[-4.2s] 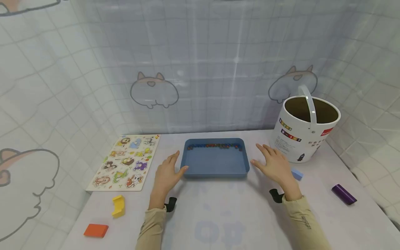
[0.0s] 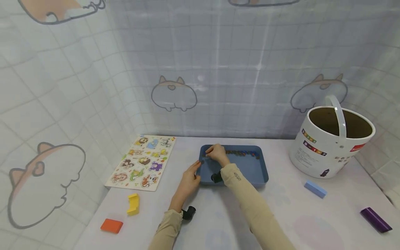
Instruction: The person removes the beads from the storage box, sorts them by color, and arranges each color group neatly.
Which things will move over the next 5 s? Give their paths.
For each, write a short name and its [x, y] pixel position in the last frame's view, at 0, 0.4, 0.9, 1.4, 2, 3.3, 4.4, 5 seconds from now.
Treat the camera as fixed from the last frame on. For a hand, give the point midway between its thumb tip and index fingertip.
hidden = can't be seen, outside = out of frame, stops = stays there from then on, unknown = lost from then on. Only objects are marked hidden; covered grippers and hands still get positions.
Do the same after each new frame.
brown bead: hidden hidden hidden [205, 155] [200, 192] [200, 201] stops
right hand: [200, 155] [197, 158] [198, 151] [200, 154] [195, 192] [202, 149] [198, 155] [197, 151]

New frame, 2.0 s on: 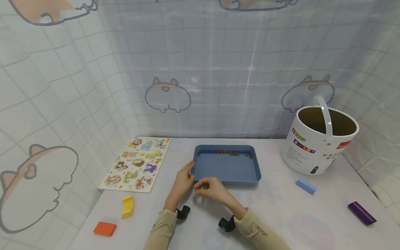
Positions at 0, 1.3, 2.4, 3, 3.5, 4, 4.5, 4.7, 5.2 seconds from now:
brown bead: [195, 192] [195, 201] stops
brown bead: hidden hidden hidden hidden [202, 151] [201, 176] [200, 198] [201, 201] [202, 202]
right hand: [189, 192] [196, 149] [193, 155] [192, 152] [196, 150] [195, 175] [195, 201] [195, 203] [198, 182]

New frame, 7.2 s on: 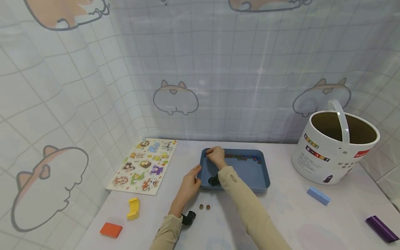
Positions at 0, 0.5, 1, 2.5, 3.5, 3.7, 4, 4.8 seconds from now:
blue bead: hidden hidden [207, 155] [198, 217] [200, 220] stops
right hand: [201, 155] [198, 159] [201, 152] [191, 219] [203, 169] [206, 154] [206, 145] [202, 154]

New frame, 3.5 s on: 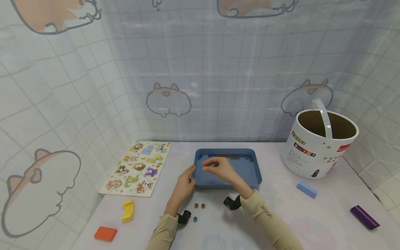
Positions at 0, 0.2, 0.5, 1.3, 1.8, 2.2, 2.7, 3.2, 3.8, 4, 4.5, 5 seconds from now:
blue bead: hidden hidden hidden hidden hidden hidden [202, 154] [203, 162] [200, 198] [201, 211] [201, 218] [202, 219]
right hand: [197, 169] [199, 154] [199, 145] [196, 155] [195, 158] [193, 158] [195, 152] [197, 161] [195, 197] [194, 209] [195, 219] [194, 211]

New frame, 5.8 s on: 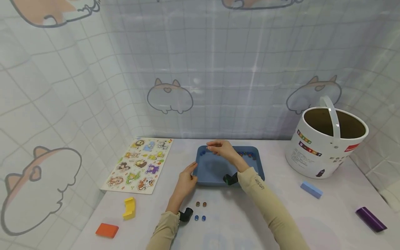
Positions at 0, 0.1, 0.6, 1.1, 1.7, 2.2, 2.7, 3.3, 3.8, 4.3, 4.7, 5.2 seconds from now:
blue bead: hidden hidden hidden hidden [202, 156] [204, 158] [206, 190] [211, 217] [211, 220] stops
right hand: [202, 147] [201, 146] [199, 151] [196, 155] [196, 154] [198, 157] [201, 192] [205, 223] [204, 220] [210, 173] [206, 150] [201, 151]

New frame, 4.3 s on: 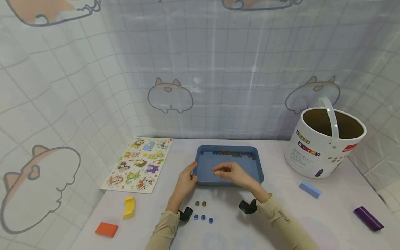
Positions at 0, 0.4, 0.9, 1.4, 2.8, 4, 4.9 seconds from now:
blue bead: [202, 153] [202, 153] [202, 153] hidden [211, 152] [219, 213] [220, 221]
right hand: [209, 173] [206, 150] [201, 151] [198, 153] [206, 151] [213, 217] [214, 208]

